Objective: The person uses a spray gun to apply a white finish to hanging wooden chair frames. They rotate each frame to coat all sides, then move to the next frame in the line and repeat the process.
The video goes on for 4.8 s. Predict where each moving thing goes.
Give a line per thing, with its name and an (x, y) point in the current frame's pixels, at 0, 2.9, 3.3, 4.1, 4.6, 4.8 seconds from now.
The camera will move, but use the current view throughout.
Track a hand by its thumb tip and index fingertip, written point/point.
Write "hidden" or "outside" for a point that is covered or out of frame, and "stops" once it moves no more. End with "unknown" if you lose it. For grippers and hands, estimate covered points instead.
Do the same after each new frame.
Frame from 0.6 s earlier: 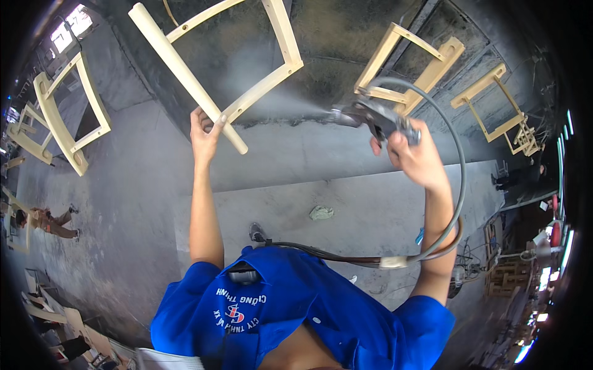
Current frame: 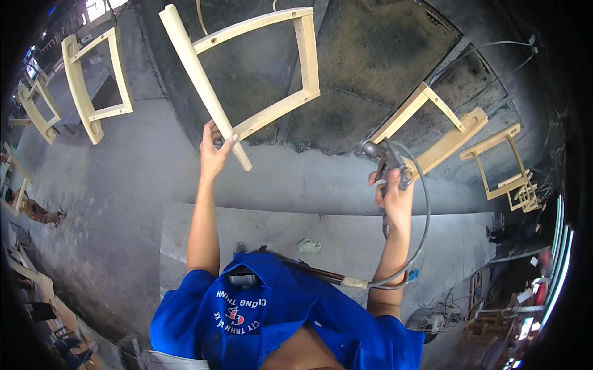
metal spray gun with hose: (387, 162) (338, 198) (344, 184) (481, 175) (288, 199) (339, 230)
right hand: (398, 163)/(378, 168) (339, 197)/(329, 210) (341, 190)/(336, 207) (456, 173)/(463, 183) (272, 206)/(298, 206) (305, 238)/(341, 232)

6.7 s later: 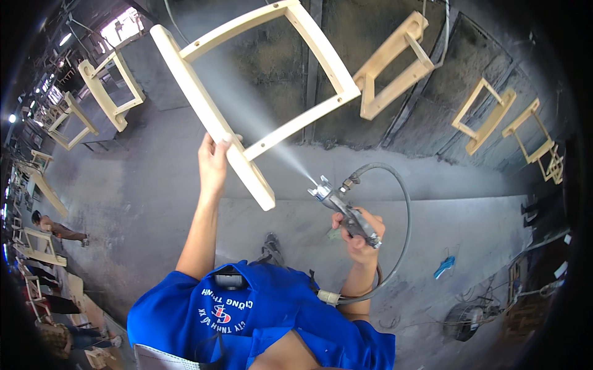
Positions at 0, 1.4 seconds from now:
metal spray gun with hose: (345, 211) (337, 106)
wooden chair frame: (255, 97) (211, 71)
left hand: (228, 137)/(230, 132) (212, 120)/(202, 113)
right hand: (357, 247)/(341, 213) (344, 112)/(326, 122)

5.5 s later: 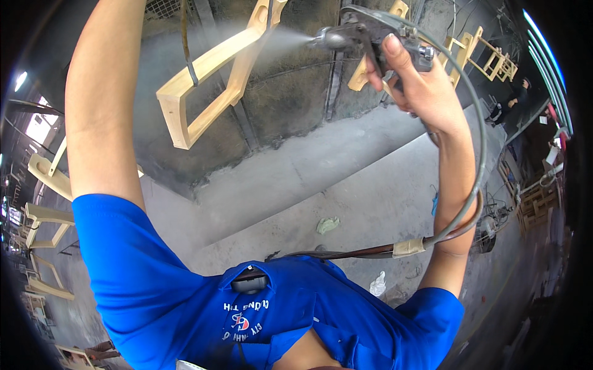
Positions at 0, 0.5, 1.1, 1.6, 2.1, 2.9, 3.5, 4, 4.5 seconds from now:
metal spray gun with hose: (372, 42) (360, 188) (377, 211) (245, 190) (229, 233) (359, 296) (120, 203) (80, 143) (35, 98)
wooden chair frame: (56, 173) (56, 173) (56, 173) (99, 159) (116, 167) (105, 250) (89, 193) (97, 171) (96, 161)
right hand: (380, 37)/(371, 70) (355, 211)/(371, 187) (364, 239)/(380, 209) (242, 229)/(256, 197) (238, 273)/(234, 235) (372, 312)/(348, 297) (114, 209)/(145, 216) (71, 148)/(102, 147) unknown

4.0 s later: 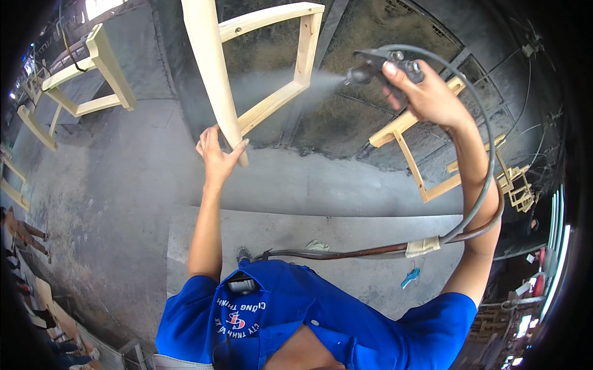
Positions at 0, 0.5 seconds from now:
metal spray gun with hose: (385, 70) (438, 16)
right hand: (382, 64)/(398, 99) (451, 6)/(436, 39)

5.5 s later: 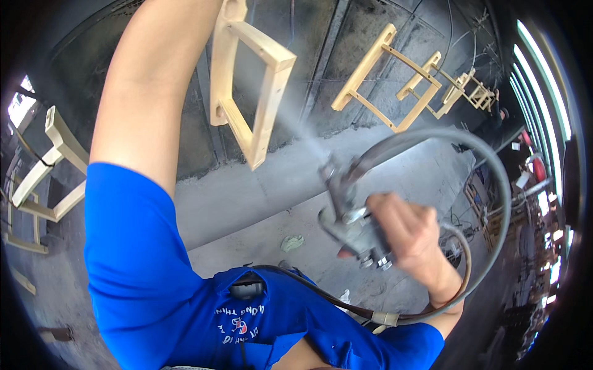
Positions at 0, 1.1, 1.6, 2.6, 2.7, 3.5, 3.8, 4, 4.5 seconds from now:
metal spray gun with hose: (352, 215) (254, 238) (206, 255) (254, 318) (256, 321) (301, 254) (230, 186) (138, 182) (108, 128)
wooden chair frame: (51, 166) (52, 179) (105, 154) (109, 239) (110, 242) (90, 195) (93, 166) (98, 159) (106, 143)
right hand: (373, 224)/(375, 203) (257, 263)/(259, 237) (200, 276)/(214, 251) (272, 346)/(253, 294) (276, 348)/(253, 300) (312, 258)/(301, 255) (246, 200)/(247, 199) (132, 203)/(152, 176) (94, 135)/(128, 135)

